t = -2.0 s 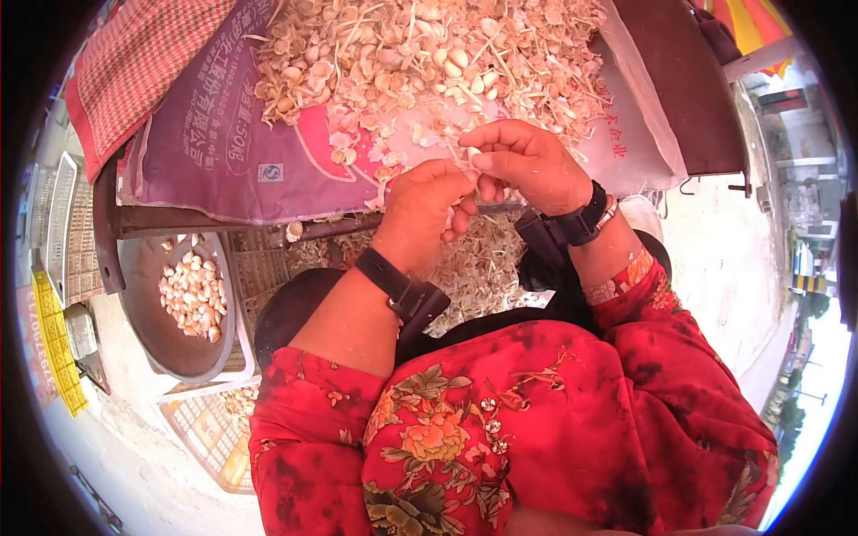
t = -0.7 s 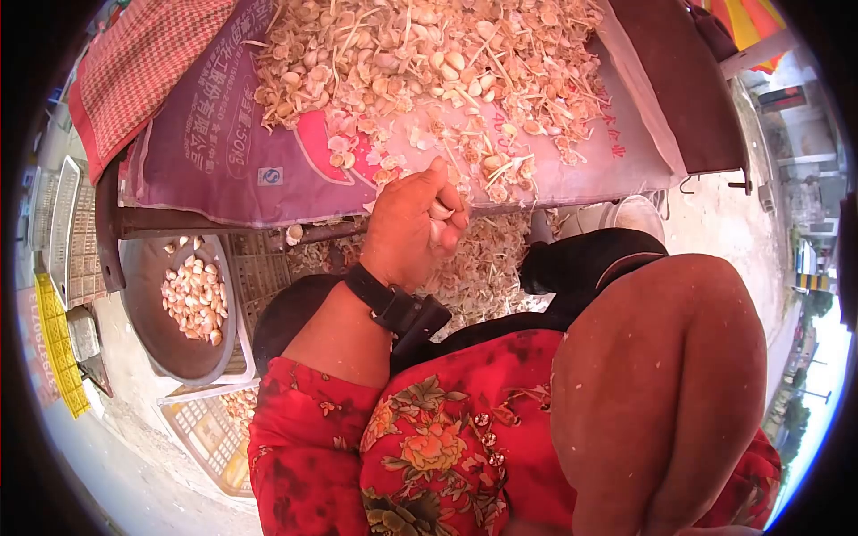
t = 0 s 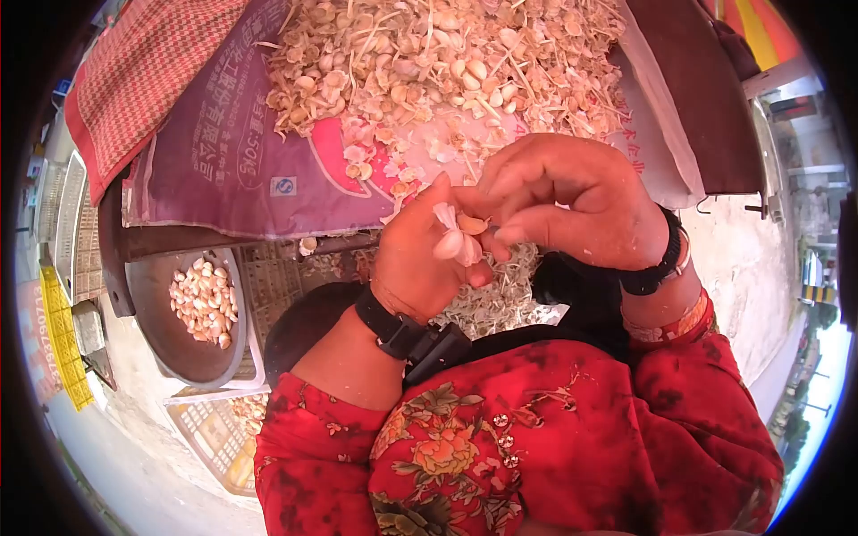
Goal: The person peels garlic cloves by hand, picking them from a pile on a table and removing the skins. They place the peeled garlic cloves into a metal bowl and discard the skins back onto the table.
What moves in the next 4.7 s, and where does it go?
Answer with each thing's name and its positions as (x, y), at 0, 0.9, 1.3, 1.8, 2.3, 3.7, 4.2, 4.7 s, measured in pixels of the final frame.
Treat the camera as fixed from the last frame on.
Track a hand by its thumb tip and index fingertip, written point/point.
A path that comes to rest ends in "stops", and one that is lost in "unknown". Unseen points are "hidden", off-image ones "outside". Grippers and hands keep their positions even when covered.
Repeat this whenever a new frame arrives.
handful of peeled garlic cloves: (463, 241) (454, 233) (459, 214) (469, 221) (314, 292) hidden hidden hidden
garlic clove: hidden (474, 107) (474, 148) (489, 197) hidden hidden hidden hidden
garlic clove: hidden hidden hidden hidden hidden (521, 210) (518, 237) (501, 289)
left hand: (449, 180)/(492, 201) (456, 194)/(474, 205) (447, 165)/(481, 180) (455, 166)/(485, 179) (278, 250)/(324, 252) (494, 224)/(506, 233) (506, 237)/(504, 264) (497, 277)/(481, 303)
right hand: (518, 219)/(503, 194) (478, 115)/(477, 96) (491, 154)/(488, 138) (494, 214)/(474, 187) (545, 173)/(535, 161) (538, 207)/(523, 197) (539, 241)/(528, 229) (550, 256)/(546, 252)

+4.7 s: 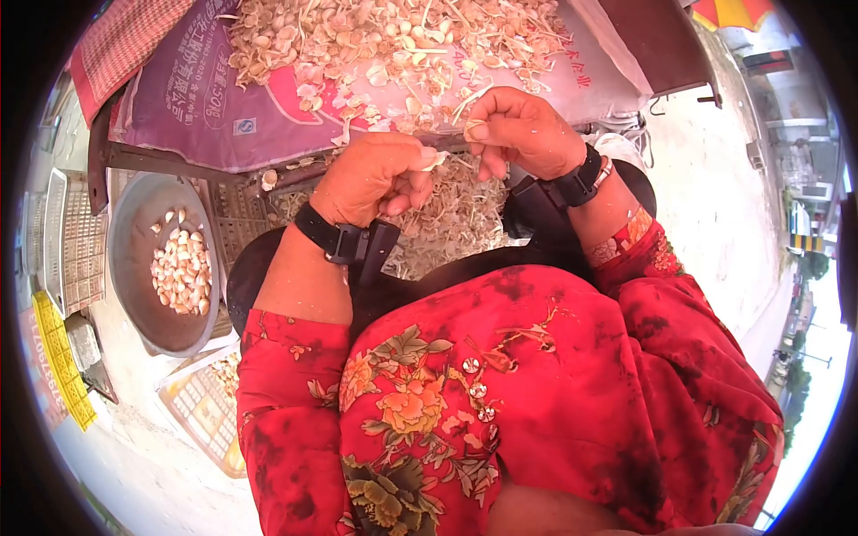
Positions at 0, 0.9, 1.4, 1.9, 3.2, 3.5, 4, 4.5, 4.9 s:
handful of peeled garlic cloves: hidden hidden hidden hidden (378, 145) (382, 145) (388, 144) (391, 146) (396, 148)
left hand: (430, 147)/(419, 178) (420, 148)/(423, 161) (419, 147)/(422, 160) (413, 131)/(419, 141) (377, 121)/(394, 117) (385, 120)/(398, 119) (385, 108)/(407, 118) (391, 111)/(410, 121) (390, 110)/(414, 127)
right hand: (482, 127)/(479, 127) (456, 60)/(455, 54) (397, 94)/(382, 87) (413, 29)/(411, 28) (426, 50)/(414, 47) (422, 63)/(416, 59) (402, 77)/(397, 77) (413, 69)/(407, 63) (419, 82)/(411, 76)

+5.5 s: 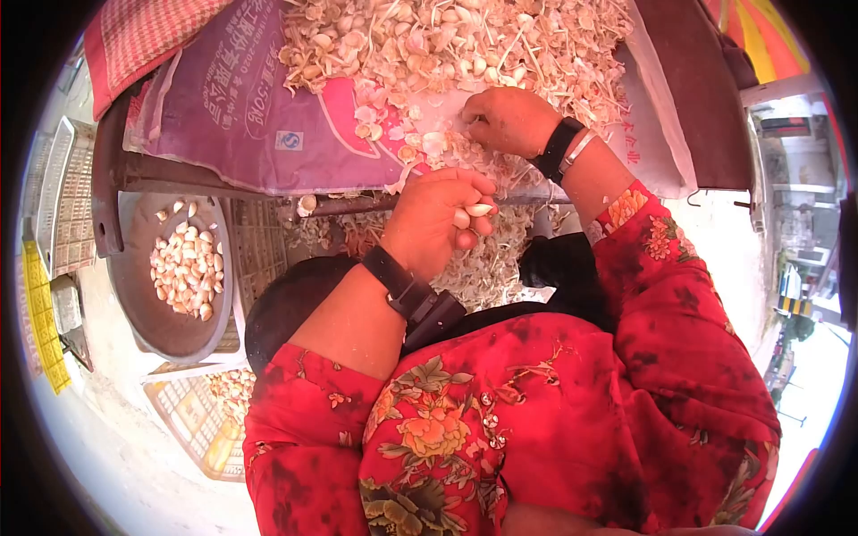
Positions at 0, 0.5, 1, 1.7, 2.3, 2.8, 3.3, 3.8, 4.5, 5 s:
handful of peeled garlic cloves: (471, 214) (471, 211) (468, 214) (465, 210) (463, 158) (475, 172) (473, 188) (465, 187) (461, 159) (465, 172)
left hand: (475, 192)/(486, 187) (476, 194)/(486, 189) (474, 192)/(484, 186) (474, 185)/(483, 182) (468, 122)/(470, 123) (487, 147)/(484, 149) (490, 157)/(500, 161) (481, 155)/(485, 156) (453, 117)/(478, 135) (470, 144)/(482, 145)
right hand: (477, 124)/(469, 115) (443, 85)/(426, 64) (495, 101)/(483, 90) (455, 81)/(454, 63) (485, 96)/(481, 88) (504, 120)/(500, 115) (471, 68)/(464, 65) (478, 77)/(464, 67) (520, 90)/(518, 87) (519, 94)/(512, 91)

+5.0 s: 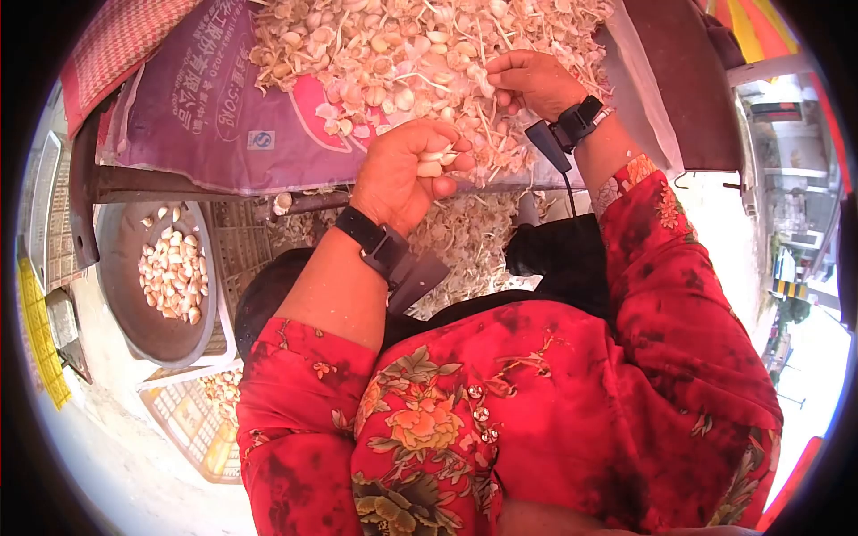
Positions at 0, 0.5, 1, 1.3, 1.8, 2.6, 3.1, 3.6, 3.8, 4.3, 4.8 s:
handful of peeled garlic cloves: (434, 161) (432, 149) (422, 164) (408, 163) (422, 161) (432, 160) (431, 164) (441, 168) (450, 189) (458, 280) (431, 368)
garlic clove: hidden hidden hidden hidden hidden hidden hidden (474, 79) (470, 133) (481, 244) (446, 385)
left hand: (438, 132)/(451, 132) (419, 106)/(458, 117) (418, 126)/(444, 128) (402, 119)/(421, 136) (411, 126)/(440, 124) (427, 130)/(454, 124) (423, 133)/(449, 132) (434, 123)/(459, 136) (442, 138)/(473, 160) (437, 207)/(502, 233) (388, 306)/(478, 317)
right hand: (492, 79)/(486, 77) (444, 70)/(438, 71) (383, 46)/(389, 43) (395, 41)/(396, 37) (448, 126)/(442, 123) (475, 51)/(478, 46) (471, 53)/(470, 46) (480, 84)/(469, 78) (481, 141)/(468, 130) (492, 257)/(474, 241) (475, 393)/(446, 379)

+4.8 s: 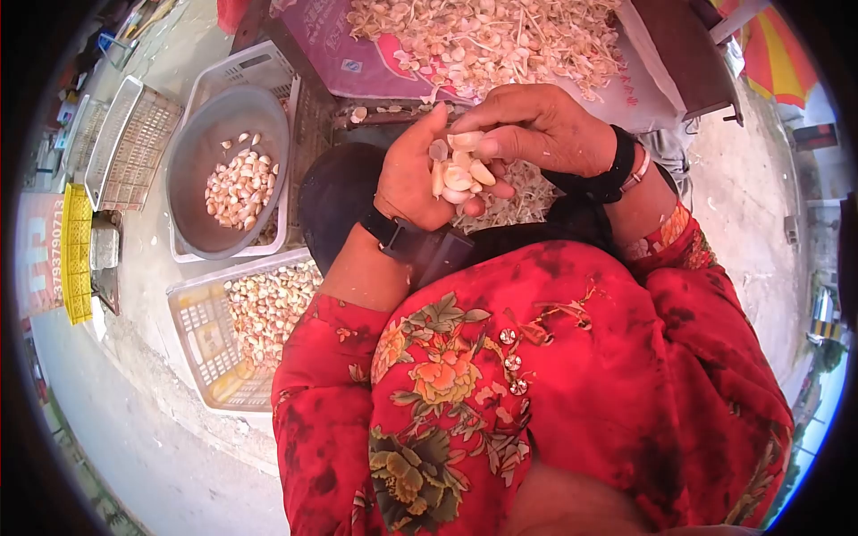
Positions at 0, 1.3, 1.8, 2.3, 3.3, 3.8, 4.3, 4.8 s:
handful of peeled garlic cloves: hidden hidden hidden hidden (481, 124) (473, 97) (468, 95) (489, 104)
garlic clove: hidden hidden hidden (507, 76) (507, 97) (500, 80) (472, 88) hidden
left hand: (432, 106)/(495, 126) (262, 313)/(273, 307) (382, 32)/(409, 35) (495, 76)/(510, 89) (498, 99)/(505, 105) (490, 72)/(503, 79) (476, 71)/(483, 86) (508, 80)/(507, 84)
right hand: (487, 148)/(466, 138) (522, 72)/(515, 68) (514, 68)/(510, 59) (522, 69)/(505, 65) (509, 103)/(514, 91) (525, 153)/(523, 152) (542, 77)/(530, 73) (525, 85)/(523, 80)

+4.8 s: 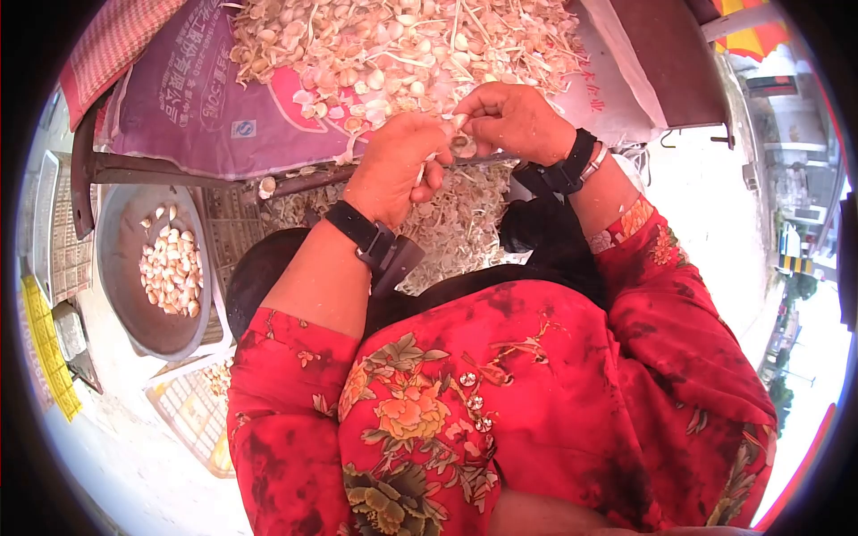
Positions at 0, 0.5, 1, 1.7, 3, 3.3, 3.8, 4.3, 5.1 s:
handful of peeled garlic cloves: (422, 170) (424, 209) (413, 194) (396, 181) (421, 202) (411, 225) (401, 190) (394, 181) (396, 177)
garlic clove: (457, 125) (467, 189) (430, 184) hidden hidden hidden hidden hidden hidden
garlic clove: hidden hidden hidden (446, 91) (437, 158) (445, 177) hidden hidden hidden
left hand: (446, 132)/(445, 134) (459, 188)/(463, 182) (428, 160)/(442, 170) (412, 149)/(420, 144) (450, 171)/(453, 175) (456, 189)/(467, 198) (408, 150)/(428, 170) (400, 142)/(416, 161) (399, 137)/(416, 156)
right hand: (468, 125)/(465, 115) (483, 198)/(473, 181) (478, 122)/(472, 117) (453, 98)/(448, 87) (453, 154)/(433, 150) (462, 157)/(449, 152) (455, 92)/(437, 87) (438, 85)/(427, 73) (395, 72)/(378, 66)

